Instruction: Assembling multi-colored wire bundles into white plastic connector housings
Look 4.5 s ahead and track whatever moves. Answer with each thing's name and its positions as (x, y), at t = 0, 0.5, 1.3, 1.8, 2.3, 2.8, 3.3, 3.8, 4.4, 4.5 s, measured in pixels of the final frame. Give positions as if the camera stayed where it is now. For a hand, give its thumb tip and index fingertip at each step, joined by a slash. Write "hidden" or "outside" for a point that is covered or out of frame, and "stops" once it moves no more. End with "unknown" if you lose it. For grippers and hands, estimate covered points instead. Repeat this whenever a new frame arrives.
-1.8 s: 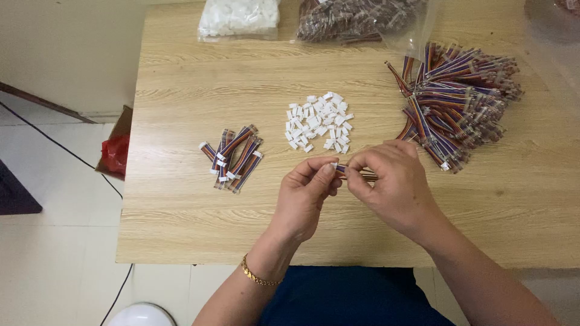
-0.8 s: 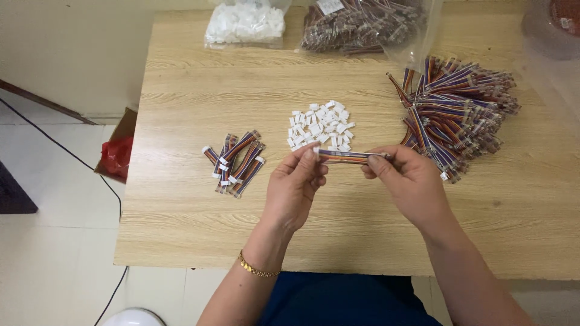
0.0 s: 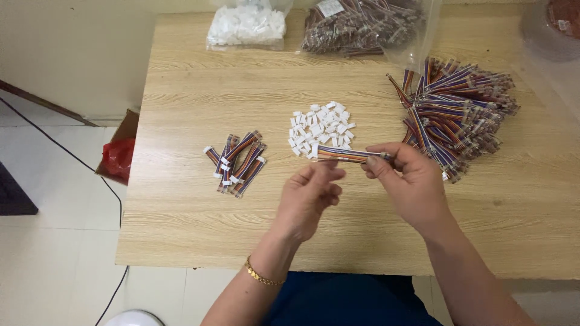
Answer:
multi-colored wire bundle with white connector: (351, 155) (347, 159) (349, 164) (352, 168) (351, 175) stops
left hand: (329, 167)/(334, 167) (343, 165)/(343, 173) (333, 167)/(335, 169) (332, 172)/(334, 174) (329, 169)/(330, 161) (330, 173)/(333, 166) stops
right hand: (367, 160)/(366, 151) (366, 163)/(363, 156) (348, 171)/(345, 166) (349, 175)/(347, 174) (344, 182)/(342, 185) (349, 181)/(354, 187) stops

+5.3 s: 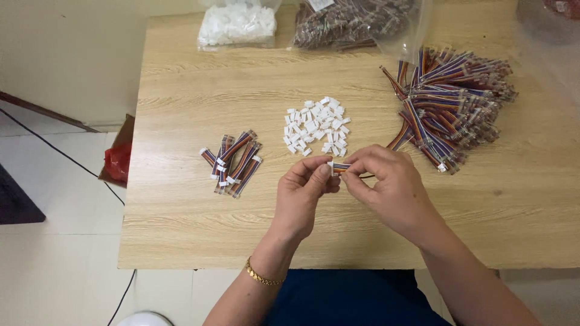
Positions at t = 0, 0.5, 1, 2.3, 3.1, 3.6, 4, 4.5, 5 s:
multi-colored wire bundle with white connector: (348, 169) (347, 167) (350, 175) (344, 175) (331, 143) (345, 146) (345, 143) (289, 129) (238, 162)
left hand: (326, 167)/(329, 159) (324, 166)/(328, 157) (326, 173)/(329, 163) (327, 174)/(327, 163) (311, 143)/(313, 134) (325, 144)/(326, 136) (330, 144)/(329, 137) (266, 139)/(260, 133) (214, 172)/(215, 171)
right hand: (345, 171)/(350, 181) (348, 169)/(348, 175) (347, 183)/(353, 190) (342, 180)/(345, 188) (331, 146)/(335, 150) (343, 150)/(346, 154) (344, 144)/(348, 153) (392, 127)/(393, 116) (389, 87)/(394, 85)

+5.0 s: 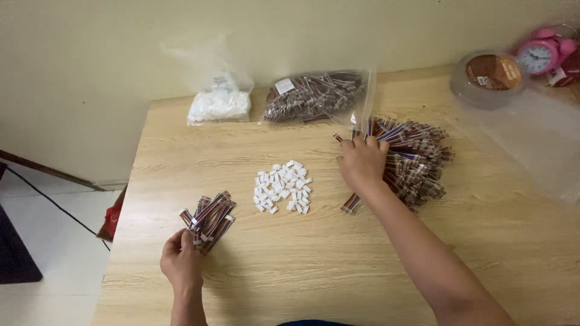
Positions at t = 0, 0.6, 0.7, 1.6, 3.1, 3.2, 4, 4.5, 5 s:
multi-colored wire bundle: (345, 145) (355, 133) (354, 139) (285, 229) (296, 232) (298, 237) (305, 251) (312, 223) (306, 223)
left hand: (186, 233)/(188, 232) (241, 220)/(241, 207) (261, 215)/(259, 202) (288, 218)/(292, 220) (286, 231)/(285, 231) (288, 234)/(286, 234) (292, 245)/(291, 246) (281, 214)/(280, 210) (277, 222)/(279, 220)
right hand: (340, 154)/(346, 151) (348, 137)/(349, 130) (350, 148)/(349, 151) (277, 209)/(278, 214) (288, 227)/(289, 223) (290, 233)/(295, 233) (301, 243)/(303, 247) (302, 223)/(300, 226) (296, 222)/(295, 225)

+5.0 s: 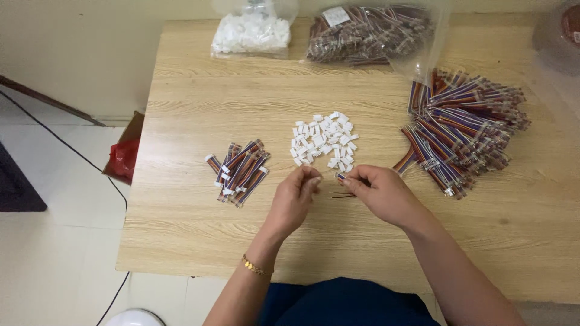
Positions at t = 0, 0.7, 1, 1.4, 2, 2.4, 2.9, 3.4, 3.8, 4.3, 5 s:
multi-colored wire bundle: (352, 184) (346, 192) (341, 190) (337, 189) (342, 192) (346, 195) stops
white plastic connector housing: (314, 181) (323, 189) (316, 188) (315, 186) (314, 185) (318, 183) (328, 188) stops
left hand: (318, 180)/(320, 177) (325, 195)/(327, 176) (314, 192)/(315, 173) (315, 192)/(314, 172) (311, 188)/(315, 169) (315, 186)/(318, 172) (322, 190)/(329, 175) stops
right hand: (347, 182)/(343, 185) (341, 191)/(337, 192) (335, 190)/(331, 190) (330, 188)/(328, 190) (336, 191)/(334, 192) (342, 193)/(340, 198) stops

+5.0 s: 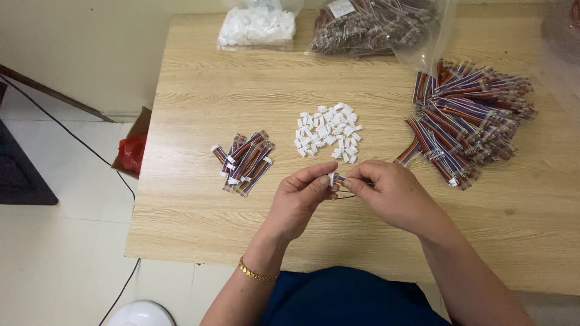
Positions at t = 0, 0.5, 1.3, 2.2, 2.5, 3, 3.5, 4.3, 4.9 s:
white plastic connector housing: (331, 178) (330, 177) (331, 178) (331, 179) (333, 177) (335, 175) (345, 174) (342, 172) (336, 171)
left hand: (326, 179)/(332, 166) (326, 177)/(333, 164) (326, 179)/(332, 166) (325, 181)/(330, 167) (327, 178)/(332, 165) (332, 175)/(337, 164) (342, 175)/(345, 163) (339, 174)/(341, 162) (336, 174)/(341, 165)
right hand: (348, 182)/(347, 184) (347, 181)/(348, 187) (346, 183)/(347, 188) (348, 179)/(352, 186) (351, 181)/(353, 185) (353, 176)/(354, 182) (360, 173)/(363, 180) (357, 176)/(358, 182) (353, 178)/(356, 182)

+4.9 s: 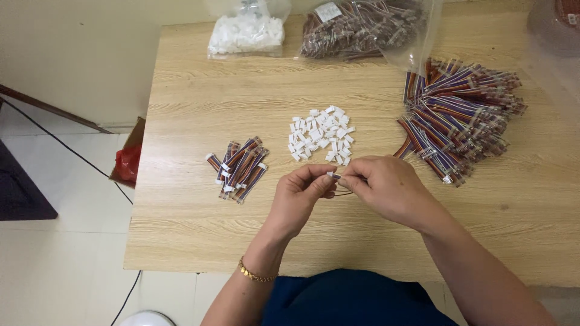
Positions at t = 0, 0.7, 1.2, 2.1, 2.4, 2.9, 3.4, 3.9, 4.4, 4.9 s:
multi-colored wire bundle: (345, 182) (346, 184) (343, 185) (341, 193) (343, 196) (336, 164) (339, 160) (335, 165) (344, 173) (338, 178)
white plastic connector housing: (330, 175) (331, 178) (328, 179) (327, 186) (330, 189) (310, 155) (303, 154) (301, 155) (316, 162) (318, 169)
left hand: (330, 177)/(334, 168) (330, 180)/(333, 171) (327, 181)/(330, 171) (324, 188)/(329, 178) (330, 193)/(334, 184) (306, 158)/(310, 145) (333, 173)/(336, 170) (320, 167)/(325, 172) (319, 174)/(324, 175) (322, 180)/(326, 181)
right hand: (346, 181)/(349, 185) (349, 182)/(353, 188) (342, 180)/(349, 186) (339, 194)/(342, 200) (340, 194)/(352, 204) (358, 172)/(355, 176) (351, 166)/(350, 173) (348, 175)/(347, 180) (349, 169)/(348, 162) (332, 180)/(333, 188)

